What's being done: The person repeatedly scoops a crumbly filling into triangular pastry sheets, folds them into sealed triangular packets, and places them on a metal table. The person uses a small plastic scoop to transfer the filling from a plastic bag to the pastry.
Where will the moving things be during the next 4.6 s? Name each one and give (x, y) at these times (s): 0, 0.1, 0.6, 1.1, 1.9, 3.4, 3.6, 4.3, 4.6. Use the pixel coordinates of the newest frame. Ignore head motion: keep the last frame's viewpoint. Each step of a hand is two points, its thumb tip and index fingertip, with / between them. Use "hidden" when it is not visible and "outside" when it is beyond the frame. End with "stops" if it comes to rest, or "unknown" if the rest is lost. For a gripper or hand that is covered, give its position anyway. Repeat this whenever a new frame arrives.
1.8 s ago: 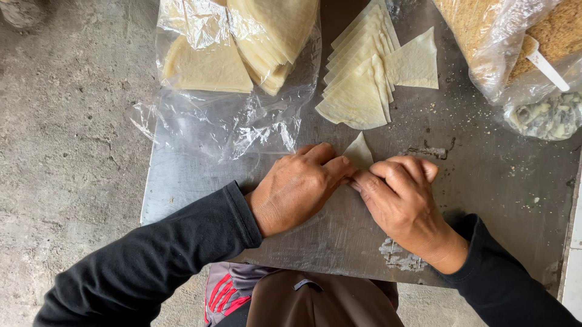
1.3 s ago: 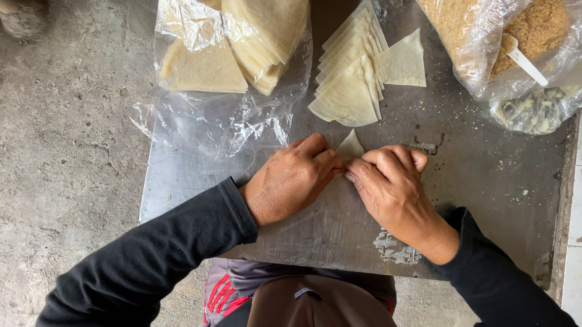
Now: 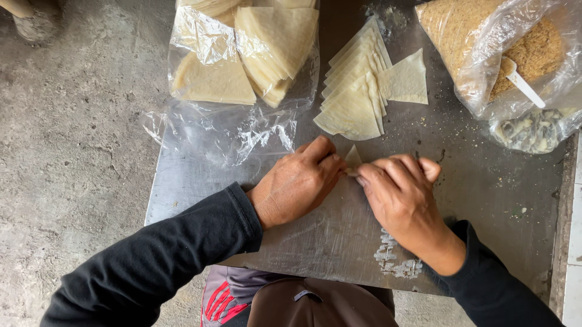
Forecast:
triangular pastry sheet: (352, 164) (352, 177) (351, 165) (352, 155) (444, 284) hidden hidden hidden hidden
triangular pastry sheet: (408, 81) (408, 81) (408, 81) (408, 81) (408, 81) (393, 105) (348, 167) (345, 177) (345, 176)
left hand: (339, 177)/(336, 167) (340, 187)/(336, 175) (335, 177)/(340, 157) (331, 157)/(343, 139) (305, 126)/(303, 112) (338, 150)/(342, 145) (336, 154)/(334, 142) (324, 177)/(325, 142) (320, 178)/(324, 144)
right hand: (358, 182)/(359, 171) (354, 192)/(356, 181) (347, 182)/(360, 141) (359, 163)/(361, 151) (447, 265)/(442, 265) (406, 116)/(408, 118) (355, 195)/(353, 183) (516, 96)/(525, 87) (522, 84)/(520, 80)

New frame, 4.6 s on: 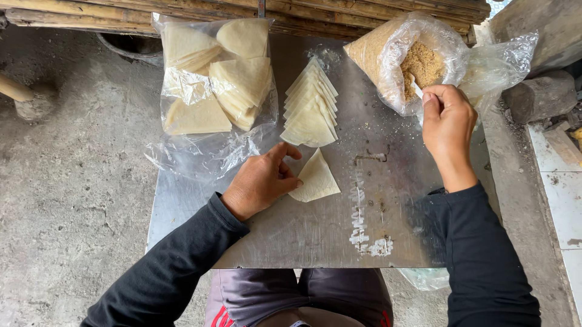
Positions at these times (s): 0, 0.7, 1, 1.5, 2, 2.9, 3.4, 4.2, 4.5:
small white plastic scoop: (416, 88) (416, 112) (334, 180) (325, 185) (329, 184) (411, 101) stops
left hand: (295, 184)/(294, 156) (295, 185)/(295, 161) (297, 185)/(295, 162) (297, 188)/(295, 165) (296, 186)/(296, 166) (295, 181)/(300, 171) (296, 192)/(298, 188) (313, 191)/(313, 178) (314, 191)/(315, 183)
right hand: (428, 87)/(426, 85) (435, 122)/(432, 120) (357, 184)/(353, 178) (352, 200)/(342, 189) (355, 199)/(347, 192) (404, 136)/(404, 125) (350, 195)/(338, 189) (330, 195)/(330, 183) (325, 198)/(323, 187)

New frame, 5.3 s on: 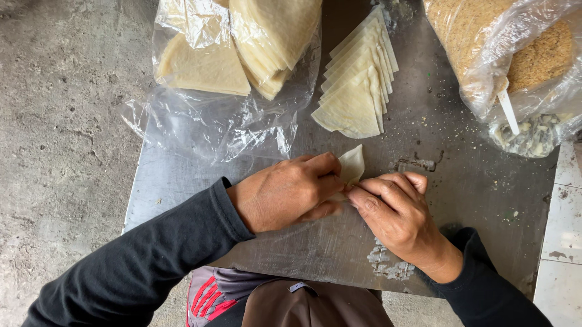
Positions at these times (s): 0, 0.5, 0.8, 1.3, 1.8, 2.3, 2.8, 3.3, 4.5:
triangular pastry sheet: (349, 173) (351, 177) (352, 176) (348, 177) (346, 175) (348, 174) (347, 170) (346, 171) (357, 153)
left hand: (334, 209)/(339, 189) (341, 192)/(342, 181) (343, 188)/(340, 170) (322, 193)/(325, 183) (331, 191)/(321, 181) (335, 192)/(331, 178) (338, 191)/(335, 174) (330, 172)/(332, 159) (337, 157)/(344, 137)
right hand: (349, 202)/(347, 192) (355, 197)/(358, 187) (346, 207)/(349, 194) (344, 203)/(352, 187) (344, 199)/(346, 186) (345, 194)/(349, 181) (349, 187)/(352, 174) (356, 178)/(357, 166) (358, 158)/(362, 145)

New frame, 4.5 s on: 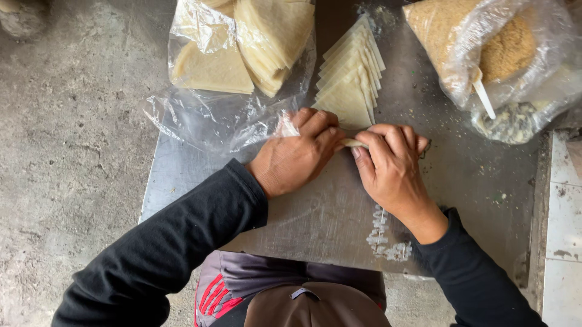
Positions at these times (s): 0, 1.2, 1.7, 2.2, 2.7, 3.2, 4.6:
triangular pastry sheet: (345, 104) (345, 104) (345, 104) (360, 94) (392, 78) (365, 143) (351, 170)
small white plastic scoop: (482, 94) (482, 94) (482, 94) (482, 94) (482, 94) (482, 94) (489, 68)
left hand: (334, 147)/(339, 128) (308, 114)/(308, 101) (317, 114)/(326, 92) (323, 119)/(330, 96) (334, 138)/(340, 123) (336, 154)/(333, 126) (320, 170)/(317, 151)
right hand: (354, 148)/(357, 136) (543, 289)/(547, 288) (341, 157)/(349, 131) (370, 90)/(369, 91) (405, 90)/(405, 76) (349, 173)/(345, 155) (500, 73)/(498, 73)

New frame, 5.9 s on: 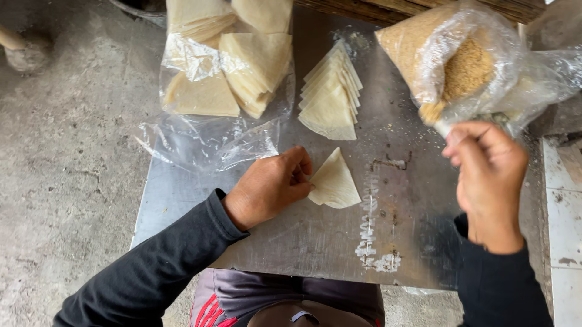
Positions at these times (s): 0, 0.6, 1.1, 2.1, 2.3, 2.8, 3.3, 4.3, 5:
small white plastic scoop: (441, 124) (344, 184) (349, 187) (350, 190) (418, 157) (462, 95) stops
left hand: (308, 187)/(303, 171) (308, 188)/(304, 174) (308, 190)/(304, 175) (308, 189)/(305, 176) (311, 187)/(308, 176) (316, 192)/(315, 180) (319, 190)/(320, 180) (325, 198)/(324, 190) (314, 203)/(329, 188)
right hand: (456, 137)/(452, 136) (360, 191)/(358, 182) (367, 199)/(364, 192) (366, 200)/(367, 195) (434, 170)/(437, 165) (440, 131)/(444, 123) (358, 198)/(350, 193) (339, 200)/(339, 191) (345, 209)/(344, 198)

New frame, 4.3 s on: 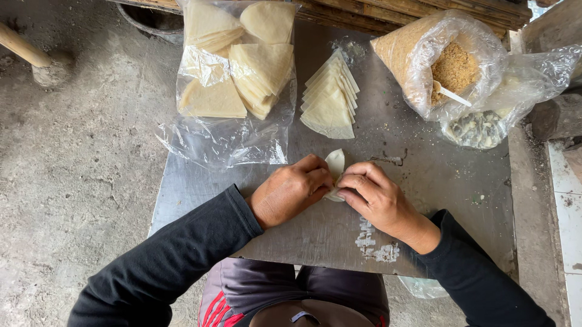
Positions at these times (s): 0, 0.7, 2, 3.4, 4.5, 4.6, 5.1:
triangular pastry sheet: (335, 175) (334, 175) (339, 175) (337, 171) (339, 170) (337, 168) (339, 164)
left hand: (326, 193)/(325, 185) (316, 198)/(330, 183) (330, 190)/(327, 182) (330, 182)/(323, 173) (327, 172)/(326, 161) (327, 170)/(325, 161) (322, 172)/(331, 158)
right hand: (340, 195)/(340, 186) (346, 204)/(344, 192) (346, 190)/(345, 187) (335, 189)/(337, 178) (338, 182)/(341, 169) (339, 181)/(342, 172) (347, 173)/(345, 163)

